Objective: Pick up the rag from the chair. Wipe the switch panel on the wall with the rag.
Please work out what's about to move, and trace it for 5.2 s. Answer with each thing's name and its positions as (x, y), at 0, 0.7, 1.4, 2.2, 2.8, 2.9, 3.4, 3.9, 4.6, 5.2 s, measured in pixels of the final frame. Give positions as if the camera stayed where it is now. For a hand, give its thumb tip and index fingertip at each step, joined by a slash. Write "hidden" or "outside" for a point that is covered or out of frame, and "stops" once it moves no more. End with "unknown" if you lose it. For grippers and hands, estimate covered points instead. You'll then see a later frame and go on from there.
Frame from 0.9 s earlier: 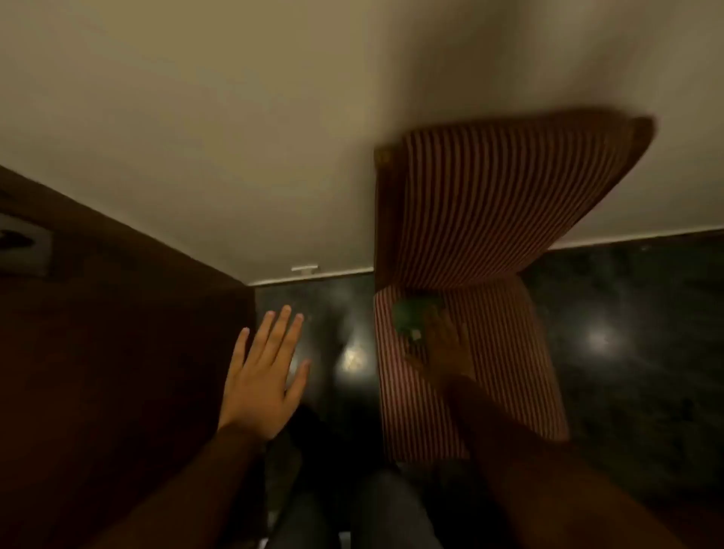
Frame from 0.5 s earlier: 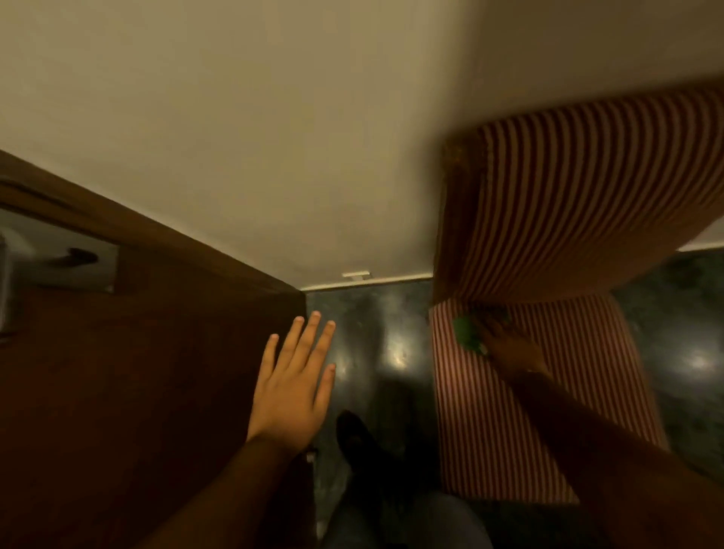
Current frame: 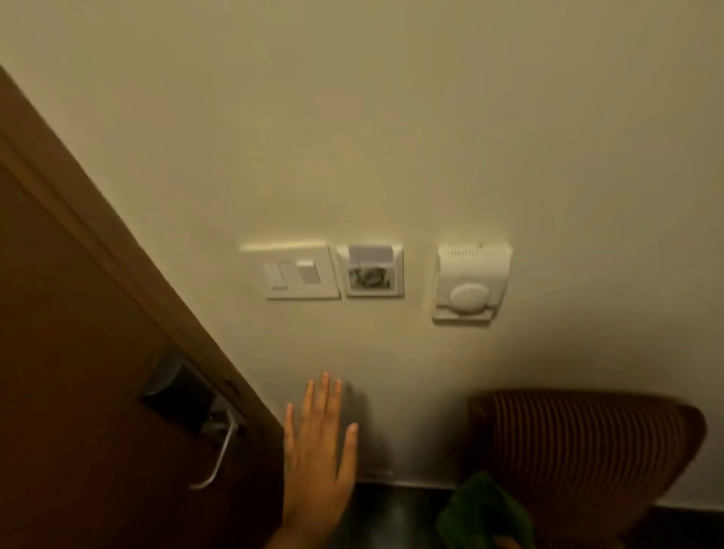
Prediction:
green cloth rag: (480, 498) (432, 335) (377, 312) (358, 310) (385, 311) (378, 311) (378, 307) (385, 305) (362, 295) (363, 292)
left hand: (345, 425)/(329, 378) (246, 61)/outside (241, 71)/(195, 1) (242, 77)/(198, 18) (242, 79)/(201, 22) (243, 78)/(203, 23) (245, 78)/(204, 22) (242, 76)/(202, 25) (241, 74)/(202, 31) (242, 78)/(200, 22)

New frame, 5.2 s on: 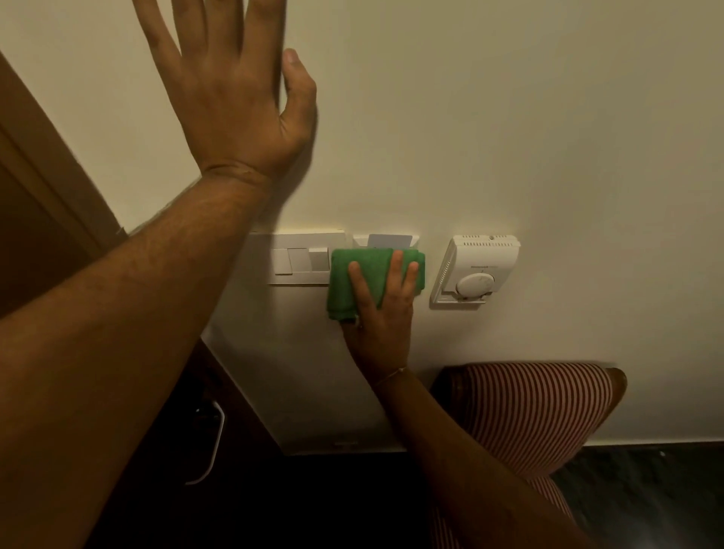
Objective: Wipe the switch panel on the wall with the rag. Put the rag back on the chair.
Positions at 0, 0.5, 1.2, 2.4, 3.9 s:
green cloth rag: (373, 281) (377, 281) (343, 274) (349, 299) (463, 514)
left hand: (279, 47)/outside (277, 49)/outside (287, 50)/outside (278, 49)/outside outside/(372, 518)
right hand: (337, 303)/(358, 259) (348, 292)/(368, 255) (322, 287)/(320, 257) (332, 315)/(330, 280) (447, 532)/(466, 492)

